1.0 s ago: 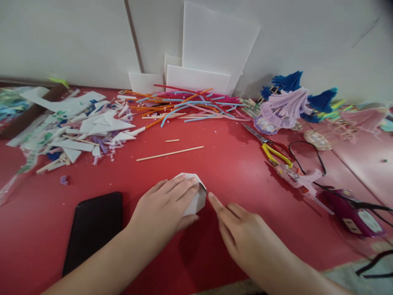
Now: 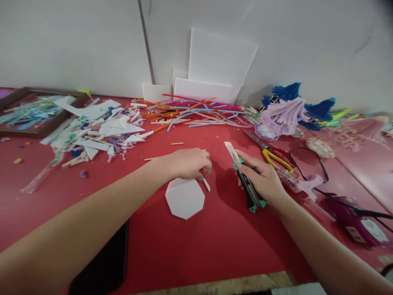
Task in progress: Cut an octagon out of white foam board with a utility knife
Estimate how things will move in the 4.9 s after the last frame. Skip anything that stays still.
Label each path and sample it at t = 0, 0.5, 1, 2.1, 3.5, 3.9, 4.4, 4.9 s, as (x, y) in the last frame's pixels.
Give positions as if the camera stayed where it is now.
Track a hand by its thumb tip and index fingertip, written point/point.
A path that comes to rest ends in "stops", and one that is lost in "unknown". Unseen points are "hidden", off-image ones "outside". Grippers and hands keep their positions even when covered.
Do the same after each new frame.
green and black utility knife: (246, 179) (247, 180) (235, 196) (224, 197) (225, 197) (226, 195) (226, 197) (236, 207)
left hand: (201, 178)/(204, 178) (134, 123)/(136, 122) (197, 213)/(200, 191) (193, 209)/(202, 187) stops
right hand: (236, 164)/(233, 151) (236, 164)/(232, 151) (222, 182)/(213, 167) (216, 194)/(199, 181) (217, 193)/(199, 179) (217, 192)/(199, 180) (216, 193)/(199, 179) (226, 204)/(208, 190)

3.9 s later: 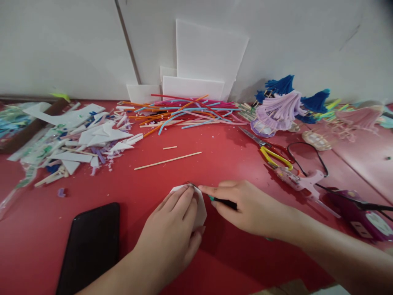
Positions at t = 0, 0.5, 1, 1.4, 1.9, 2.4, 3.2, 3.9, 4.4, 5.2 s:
green and black utility knife: (227, 203) (227, 205) (239, 216) (249, 220) (229, 207) (234, 216) (239, 215) (236, 219) (238, 218) (233, 214)
right hand: (216, 201)/(196, 189) (216, 202)/(196, 187) (227, 213)/(206, 198) (239, 216)/(216, 200) (219, 204)/(198, 189) (223, 209)/(201, 193) (227, 211)/(208, 193) (225, 215)/(206, 197) (225, 213)/(205, 196) (222, 211)/(201, 196)

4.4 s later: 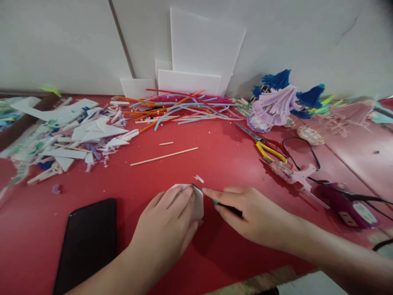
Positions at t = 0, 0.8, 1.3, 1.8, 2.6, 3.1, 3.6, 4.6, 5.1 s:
white foam board octagon: (187, 205) (185, 208) (185, 208) (183, 216) (183, 216) (183, 216) (183, 216) (181, 177) (179, 170)
green and black utility knife: (232, 211) (227, 207) (241, 224) (250, 195) (236, 180) stops
left hand: (192, 213)/(197, 193) (191, 215)/(197, 196) (197, 218)/(197, 193) (181, 197)/(190, 187) (202, 183)/(199, 180) (135, 125)/(135, 134) (123, 127)/(119, 135) (182, 176)/(171, 156) (173, 169)/(166, 153)
right hand: (219, 206)/(200, 191) (217, 204)/(197, 190) (233, 221)/(211, 204) (236, 185)/(225, 168) (226, 165)/(218, 150) (226, 164)/(219, 149) (226, 164)/(219, 148) (224, 164)/(217, 149) (223, 165)/(216, 151)

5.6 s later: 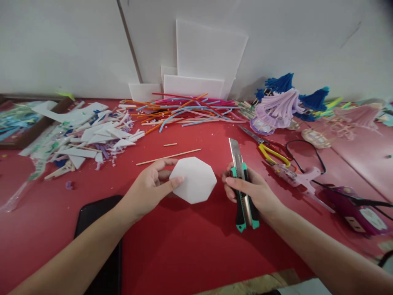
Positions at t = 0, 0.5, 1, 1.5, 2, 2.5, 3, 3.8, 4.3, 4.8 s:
white foam board octagon: (193, 180) (202, 182) (199, 184) (180, 195) (190, 200) (190, 200) (190, 200) (186, 206) (187, 185) (184, 198)
green and black utility knife: (242, 187) (235, 189) (234, 192) (236, 200) (227, 202) (228, 206) (234, 216) (239, 182) (236, 183) (227, 195)
left hand: (187, 178)/(181, 165) (165, 161)/(160, 167) (187, 177)/(183, 170) (183, 188)/(183, 170) (193, 214)/(198, 192) (193, 211)/(198, 192) (193, 209)/(199, 190) (164, 170)/(164, 146) (193, 208)/(182, 160) (196, 223)/(187, 183)
right hand: (225, 177)/(228, 174) (218, 180)/(227, 175) (216, 182)/(221, 178) (227, 199)/(218, 187) (226, 204)/(204, 179) (225, 206)/(200, 185) (234, 218)/(205, 192) (226, 172)/(225, 168) (220, 169)/(228, 169) (217, 193)/(210, 192)

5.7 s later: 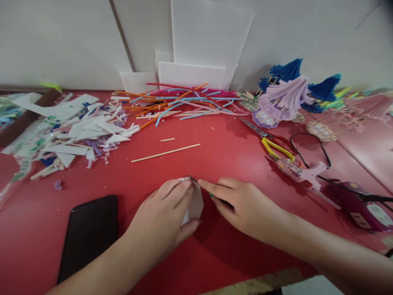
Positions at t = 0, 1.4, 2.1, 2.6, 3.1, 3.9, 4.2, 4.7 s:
white foam board octagon: (187, 202) (186, 202) (184, 202) (193, 222) stops
green and black utility knife: (223, 202) (224, 204) (232, 215) (244, 191) (230, 177) (234, 180) (233, 179) (228, 171)
left hand: (193, 215)/(195, 188) (190, 219)/(193, 188) (196, 216)/(193, 188) (187, 179)/(190, 180) (187, 181)/(189, 182) (195, 186)/(192, 179) (185, 180)/(187, 185) (171, 172)/(184, 174)
right hand: (217, 198)/(196, 182) (216, 199)/(195, 181) (230, 211)/(204, 192) (231, 187)/(217, 170) (218, 164)/(211, 148) (221, 168)/(212, 148) (221, 168)/(213, 147) (211, 154)/(215, 155)

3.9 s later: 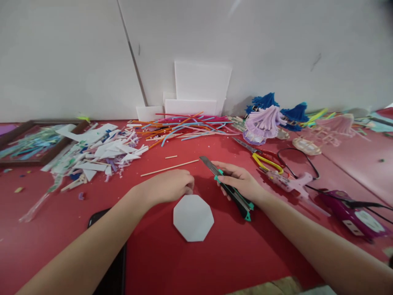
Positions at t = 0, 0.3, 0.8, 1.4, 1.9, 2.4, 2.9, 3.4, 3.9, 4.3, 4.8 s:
white foam board octagon: (193, 218) (193, 218) (193, 218) (193, 218) (193, 218) (193, 218) (198, 217) (199, 179) (192, 170) (191, 170) (195, 175)
green and black utility knife: (230, 189) (229, 189) (223, 182) (224, 185) (226, 183) (226, 182) (225, 190) (228, 188) (228, 189) (226, 192) (225, 191)
left hand: (196, 195)/(193, 190) (188, 191)/(189, 196) (176, 183)/(187, 186) (185, 184)/(183, 185) (158, 159)/(161, 161) unknown
right hand: (217, 178)/(210, 163) (217, 178)/(210, 162) (208, 167)/(212, 168) (210, 171)/(212, 170) (212, 170)/(213, 169) (212, 168)/(214, 167) (210, 181)/(211, 176) (210, 179)/(216, 174) (218, 171)/(215, 173) (219, 164)/(211, 175) (208, 180)/(217, 182)

